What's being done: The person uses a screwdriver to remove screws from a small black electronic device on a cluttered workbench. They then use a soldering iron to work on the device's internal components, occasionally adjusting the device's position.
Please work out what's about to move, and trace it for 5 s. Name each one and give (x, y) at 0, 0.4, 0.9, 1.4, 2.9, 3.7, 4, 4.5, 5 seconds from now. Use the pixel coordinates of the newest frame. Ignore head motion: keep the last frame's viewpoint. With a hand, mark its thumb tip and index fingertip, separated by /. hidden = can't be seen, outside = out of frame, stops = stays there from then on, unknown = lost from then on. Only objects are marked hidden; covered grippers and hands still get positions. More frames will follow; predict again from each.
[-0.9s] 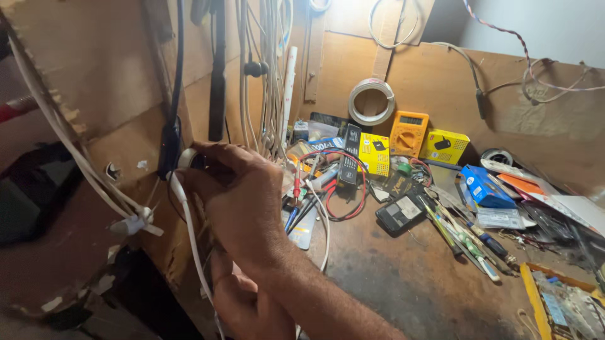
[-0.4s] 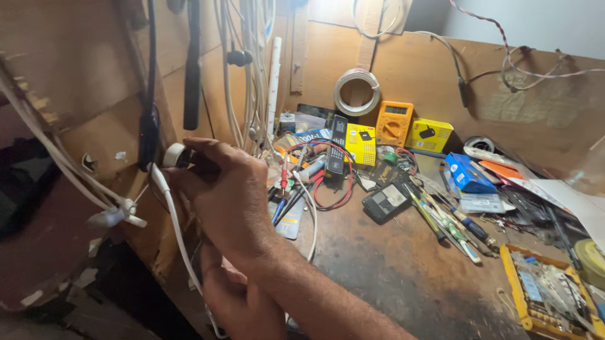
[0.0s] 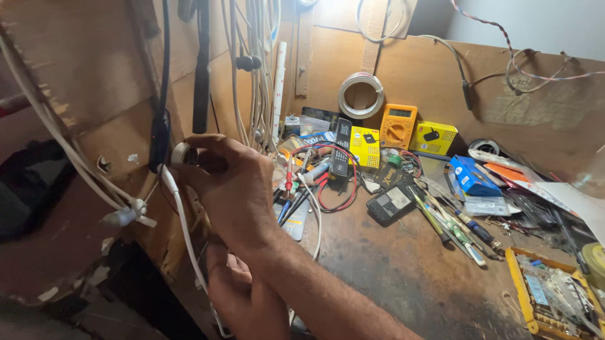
small black mobile phone: (391, 205) (391, 205) (391, 205) (391, 205) (408, 208) (411, 193) (395, 199) (402, 205) (406, 202)
thin yellow-green screwdriver: (431, 219) (431, 219) (431, 219) (437, 204) hidden hidden (412, 223) stops
left hand: (261, 244)/(246, 233) (275, 249)/(245, 221) (297, 246)/(280, 222) (399, 210)/(381, 189) (401, 209)/(401, 201) (412, 195)/(410, 189) (411, 178)/(402, 167) (385, 173)/(390, 166) (387, 172)/(392, 164)
right hand: (179, 169)/(191, 140) (178, 182)/(209, 141) (274, 201)/(282, 167) (434, 207)/(441, 202) (433, 200)/(433, 187) (415, 213)/(417, 201) (420, 212)/(420, 200) (425, 211)/(424, 201) (429, 208)/(425, 202)

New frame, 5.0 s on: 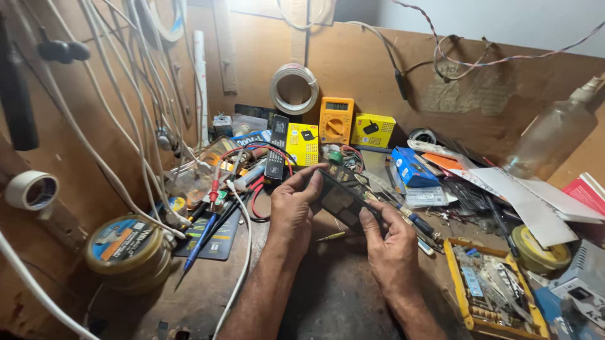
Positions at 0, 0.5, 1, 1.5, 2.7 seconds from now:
small black mobile phone: (344, 203) (343, 197) (306, 183) (296, 198) (338, 202)
thin yellow-green screwdriver: (336, 236) (336, 236) (336, 236) (336, 236) (373, 214)
left hand: (318, 175)/(324, 166) (327, 186)/(328, 176) (278, 168)/(292, 167) (284, 176)/(293, 174) (348, 210)/(323, 179)
right hand: (362, 211)/(359, 203) (371, 207)/(361, 205) (373, 207)/(367, 205) (347, 232)/(351, 226) (371, 210)/(380, 204)

